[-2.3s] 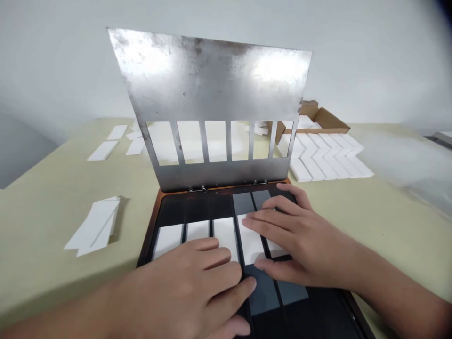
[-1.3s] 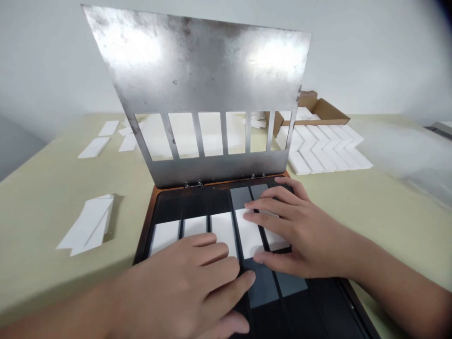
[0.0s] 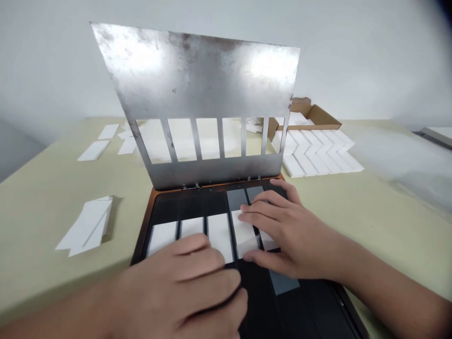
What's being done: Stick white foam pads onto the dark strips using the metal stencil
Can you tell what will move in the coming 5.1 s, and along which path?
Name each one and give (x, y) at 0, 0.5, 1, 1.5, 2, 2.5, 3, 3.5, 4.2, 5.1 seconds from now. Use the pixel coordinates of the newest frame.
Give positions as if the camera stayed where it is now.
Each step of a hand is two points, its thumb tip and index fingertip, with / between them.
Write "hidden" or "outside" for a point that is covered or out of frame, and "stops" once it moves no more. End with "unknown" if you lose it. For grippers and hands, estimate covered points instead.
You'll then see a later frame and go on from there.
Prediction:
left hand: (240, 312)/(245, 292) (247, 308)/(251, 268) (244, 294)/(248, 263) (238, 277)/(242, 252) (248, 299)/(258, 267) (246, 286)/(250, 248) (247, 293)/(255, 259) (247, 294)/(253, 253) (248, 292)/(252, 252) (247, 293)/(247, 252)
right hand: (247, 256)/(242, 223) (250, 233)/(242, 223) (247, 270)/(242, 224) (242, 260)/(243, 225) (245, 230)/(244, 224) (247, 266)/(241, 224) (243, 228)/(243, 225) (243, 223)/(241, 211) (251, 227)/(242, 228) (247, 228)/(243, 229)

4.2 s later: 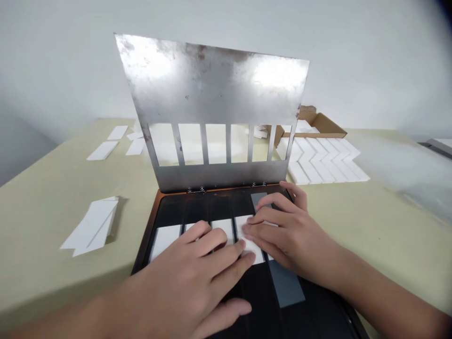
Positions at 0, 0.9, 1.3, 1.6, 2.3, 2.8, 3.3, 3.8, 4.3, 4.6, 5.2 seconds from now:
left hand: (253, 302)/(256, 260) (251, 303)/(252, 260) (247, 294)/(252, 257) (254, 288)/(251, 264) (279, 309)/(287, 282) (283, 317)/(283, 283) (284, 317)/(282, 282) (284, 318)/(280, 284) (282, 318)/(284, 283) stops
right hand: (255, 233)/(246, 235) (252, 234)/(248, 236) (254, 246)/(267, 256) (293, 183)/(279, 204) (285, 270)/(269, 214) (284, 261)/(271, 216) (284, 262)/(270, 215) (288, 263)/(271, 215) (286, 264)/(270, 220) (287, 262)/(270, 221) (285, 260)/(269, 223)

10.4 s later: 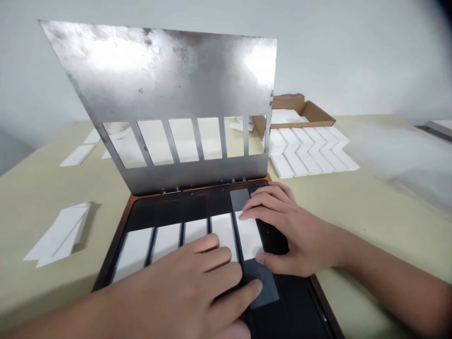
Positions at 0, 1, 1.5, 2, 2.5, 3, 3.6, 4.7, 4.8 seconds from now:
translucent gray film strip: (252, 246) (252, 246) (250, 237) (248, 228) (248, 227) (248, 228) (247, 228) (252, 243) (252, 244)
left hand: (251, 330)/(255, 285) (253, 328)/(254, 285) (248, 296)/(256, 260) (252, 320)/(258, 286) (257, 323)/(267, 275) (256, 317)/(263, 263) (252, 295)/(250, 246) (252, 323)/(251, 289) (254, 329)/(252, 293)
right hand: (260, 256)/(243, 223) (260, 257)/(242, 224) (260, 298)/(241, 225) (256, 245)/(242, 226) (255, 239)/(243, 225) (255, 251)/(243, 225) (252, 254)/(242, 227) (257, 256)/(242, 225) (257, 258)/(243, 226)

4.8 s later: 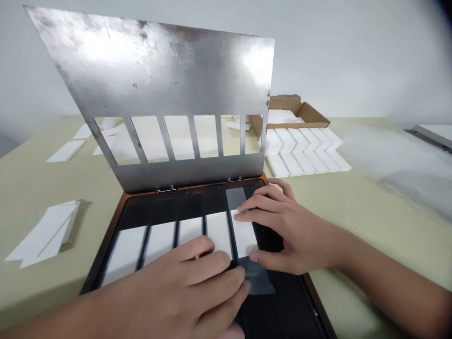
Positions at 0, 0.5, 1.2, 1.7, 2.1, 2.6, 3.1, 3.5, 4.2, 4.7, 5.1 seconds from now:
translucent gray film strip: (247, 242) (247, 240) (246, 240) (246, 240) (246, 241) (246, 238) (243, 227) stops
left hand: (247, 326)/(246, 290) (248, 331)/(248, 291) (248, 332)/(248, 291) (248, 335)/(247, 290) (246, 335)/(247, 289) (247, 326)/(247, 287) (237, 279)/(247, 252) (249, 323)/(261, 274) (250, 307)/(248, 258) (248, 316)/(257, 283) (250, 304)/(251, 252)
right hand: (252, 256)/(238, 224) (250, 253)/(238, 220) (251, 253)/(240, 227) (252, 254)/(240, 226) (249, 249)/(240, 227) (254, 246)/(240, 227) (248, 255)/(240, 227) (249, 238)/(238, 220) (247, 268)/(237, 219) (243, 240)/(236, 219) (249, 224)/(236, 221)

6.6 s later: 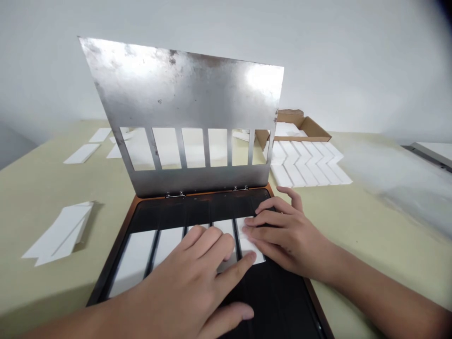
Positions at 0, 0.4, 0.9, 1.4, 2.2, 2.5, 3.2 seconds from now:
white foam pad: (133, 262) (133, 262) (136, 256) outside hidden hidden hidden
white foam pad: (167, 251) (167, 251) (167, 251) (167, 251) outside (196, 250) hidden
white foam pad: (198, 243) (198, 243) (198, 243) (198, 243) (198, 243) (198, 243) (204, 319)
white foam pad: (225, 243) (225, 243) (225, 243) (225, 243) (231, 324) outside hidden
white foam pad: (251, 241) (249, 241) (249, 244) outside hidden hidden hidden
left hand: (250, 303)/(252, 258) (246, 307)/(255, 255) (168, 298)/(177, 239) outside outside (196, 292)/(202, 254) unknown
right hand: (252, 237)/(247, 236) (259, 236)/(263, 251) (235, 264)/(232, 218) outside/(242, 318) outside/(202, 316) outside outside/(163, 332)

